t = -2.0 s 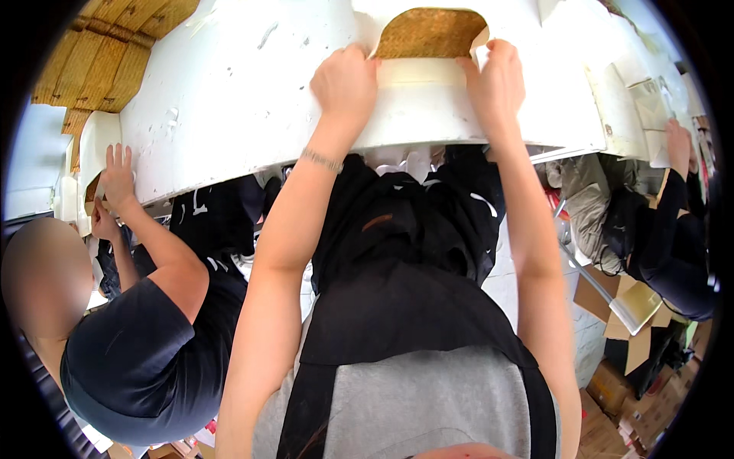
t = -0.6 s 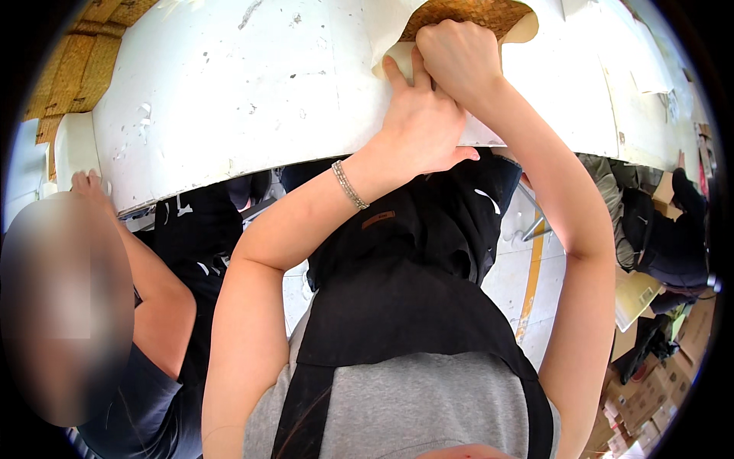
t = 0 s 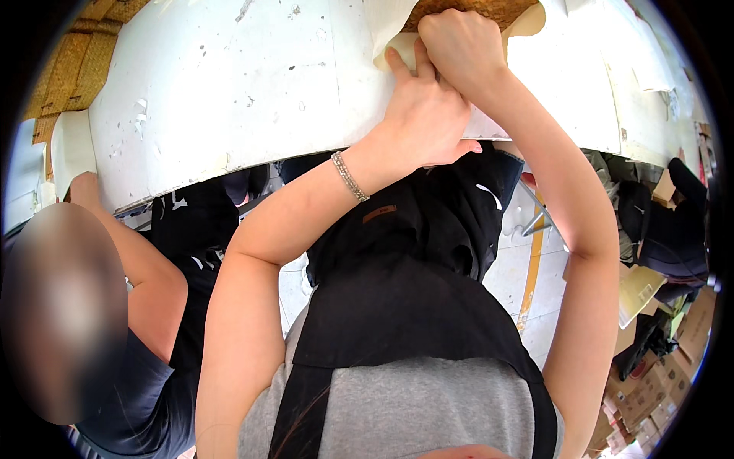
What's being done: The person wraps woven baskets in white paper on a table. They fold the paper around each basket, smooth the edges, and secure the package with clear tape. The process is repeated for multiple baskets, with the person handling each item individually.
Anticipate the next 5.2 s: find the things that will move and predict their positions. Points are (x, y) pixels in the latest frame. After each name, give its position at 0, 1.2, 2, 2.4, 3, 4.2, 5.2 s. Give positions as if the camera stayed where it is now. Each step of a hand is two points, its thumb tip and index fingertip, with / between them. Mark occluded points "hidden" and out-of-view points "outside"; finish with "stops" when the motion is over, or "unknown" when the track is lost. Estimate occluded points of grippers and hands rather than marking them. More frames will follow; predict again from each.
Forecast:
woven basket wrapped in white paper: (470, 9) outside outside outside outside outside outside
left hand: (464, 140)/(450, 88) (406, 3)/outside outside (416, 5)/outside outside (372, 79)/(380, 44) (488, 118)/(509, 64)
right hand: (436, 43)/(446, 43) (511, 30)/outside (499, 10)/outside (514, 17)/outside (497, 17)/outside (481, 0)/outside outside

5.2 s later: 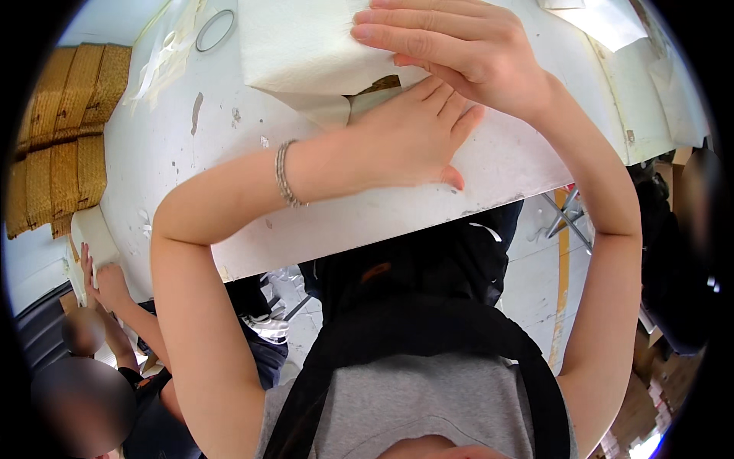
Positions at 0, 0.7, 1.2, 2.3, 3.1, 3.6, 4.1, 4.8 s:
woven basket wrapped in white paper: (338, 44) (340, 57) (342, 62) (352, 61) (358, 43) (355, 41) (352, 8) outside
left hand: (460, 182)/(474, 107) (437, 169)/(439, 113) (321, 153)/(337, 119) (333, 106)/(335, 89) (348, 57)/(330, 59) (348, 54)/(330, 61) (334, 29)/(317, 2) outside
right hand: (403, 52)/(366, 27) (388, 49)/(357, 26) (388, 51)/(357, 27) (394, 46)/(356, 20) (394, 38)/(365, 9) (386, 44)/(365, 7) (407, 33)/(374, 11) outside

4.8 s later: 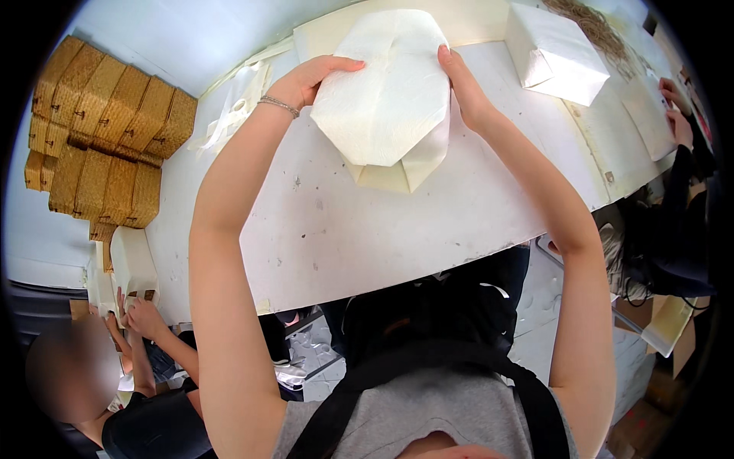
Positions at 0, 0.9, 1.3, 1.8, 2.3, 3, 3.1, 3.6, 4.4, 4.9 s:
woven basket wrapped in white paper: (388, 92) (371, 167) (378, 189) (373, 179) (374, 169) (378, 179) (378, 179) (388, 172) (400, 175) (392, 167)
left hand: (366, 63)/(369, 71) (338, 205)/(348, 139) (327, 224)/(322, 182) (328, 208)/(337, 167) (338, 195)/(350, 163) (352, 184)/(364, 174) (352, 184)/(362, 174) (341, 189)/(357, 172) (370, 201)/(383, 195) (369, 186)/(344, 147)
right hand: (437, 47)/(433, 55) (498, 93)/(485, 78) (449, 168)/(427, 124) (437, 192)/(389, 136) (442, 176)/(398, 148) (422, 188)/(390, 177) (422, 192)/(387, 182) (462, 177)/(434, 141) (441, 210)/(422, 184) (451, 166)/(433, 142)

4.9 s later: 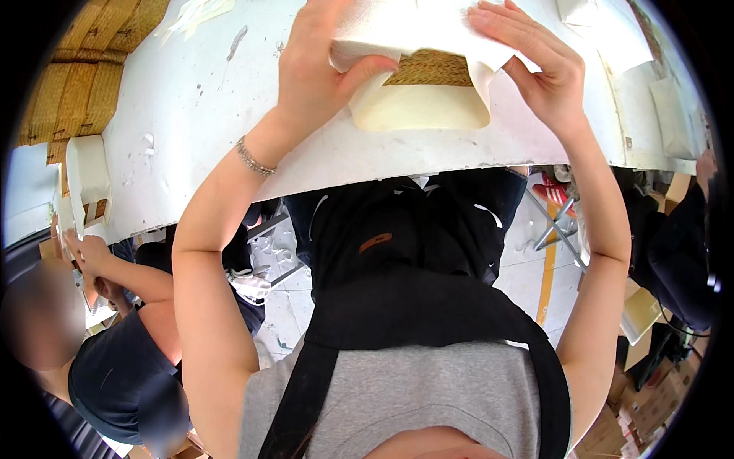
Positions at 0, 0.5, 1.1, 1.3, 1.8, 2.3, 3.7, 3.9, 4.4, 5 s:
woven basket wrapped in white paper: (419, 32) (418, 36) (417, 37) (420, 36) (416, 34) (418, 29) (424, 2) (420, 10) (424, 19) (427, 27)
left hand: (383, 49)/outside (383, 132)/(384, 91) (366, 128)/(375, 105) (366, 124)/(379, 101) (358, 95)/(375, 78) (374, 76)/(389, 75) (405, 73)/(402, 63) (376, 89)/(367, 74) (391, 95)/(400, 73) (406, 106)/(417, 93)
right hand: (488, 55)/(477, 21) (487, 60)/(472, 9) (492, 59)/(475, 13) (487, 56)/(472, 8) (487, 56)/(472, 5) (476, 44)/outside (480, 56)/(473, 49) (474, 56)/(471, 55) (482, 80)/(468, 72) (483, 85)/(471, 77)

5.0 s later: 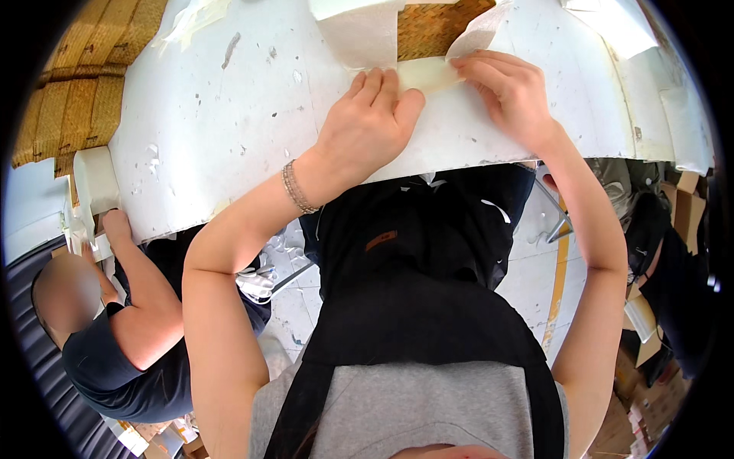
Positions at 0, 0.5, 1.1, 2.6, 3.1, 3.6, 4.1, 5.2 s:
woven basket wrapped in white paper: (411, 18) (414, 25) (428, 27) (444, 10) outside outside outside outside
left hand: (395, 102)/(405, 88) (384, 105)/(396, 74) (391, 101)/(385, 77) (399, 29)/(430, 16) (406, 25)/(432, 23) (403, 40)/outside (424, 32)/outside outside
right hand: (477, 75)/(463, 68) (487, 88)/(469, 80) (491, 88)/(474, 80) (480, 50)/(478, 44) (469, 46)/(480, 36) (484, 41)/outside (459, 31)/outside (583, 42)/(588, 41)

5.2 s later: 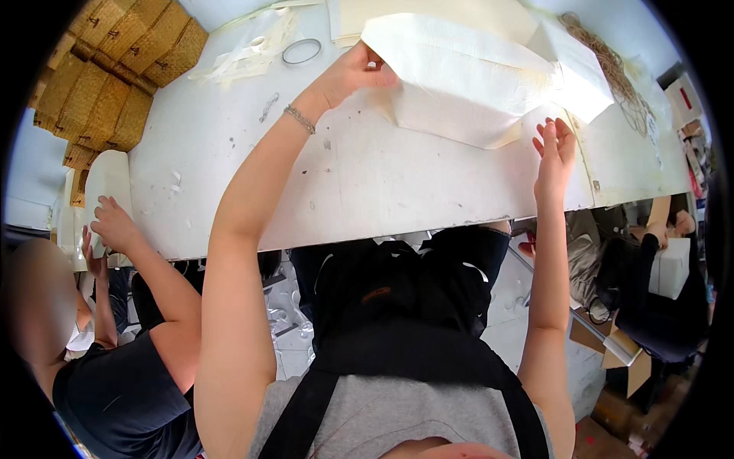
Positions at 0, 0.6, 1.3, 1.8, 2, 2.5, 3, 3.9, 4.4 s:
woven basket wrapped in white paper: (464, 80) (474, 141) (484, 137) (483, 145) (479, 133) (461, 141) (474, 157) (473, 154) (464, 120)
left hand: (397, 78)/(396, 45) (425, 134)/(395, 90) (416, 173)/(407, 169) (485, 226)/(492, 221) (480, 198)/(492, 194) (439, 233)/(455, 205) (460, 221)/(464, 204) (453, 229)/(454, 213) (383, 82)/(411, 78)
right hand: (549, 122)/(554, 119) (457, 188)/(550, 177) (473, 162)/(546, 159) (516, 191)/(526, 192) (511, 196)/(523, 189) (453, 194)/(461, 190) (462, 175)/(479, 192) (453, 196)/(467, 203) (555, 141)/(519, 110)

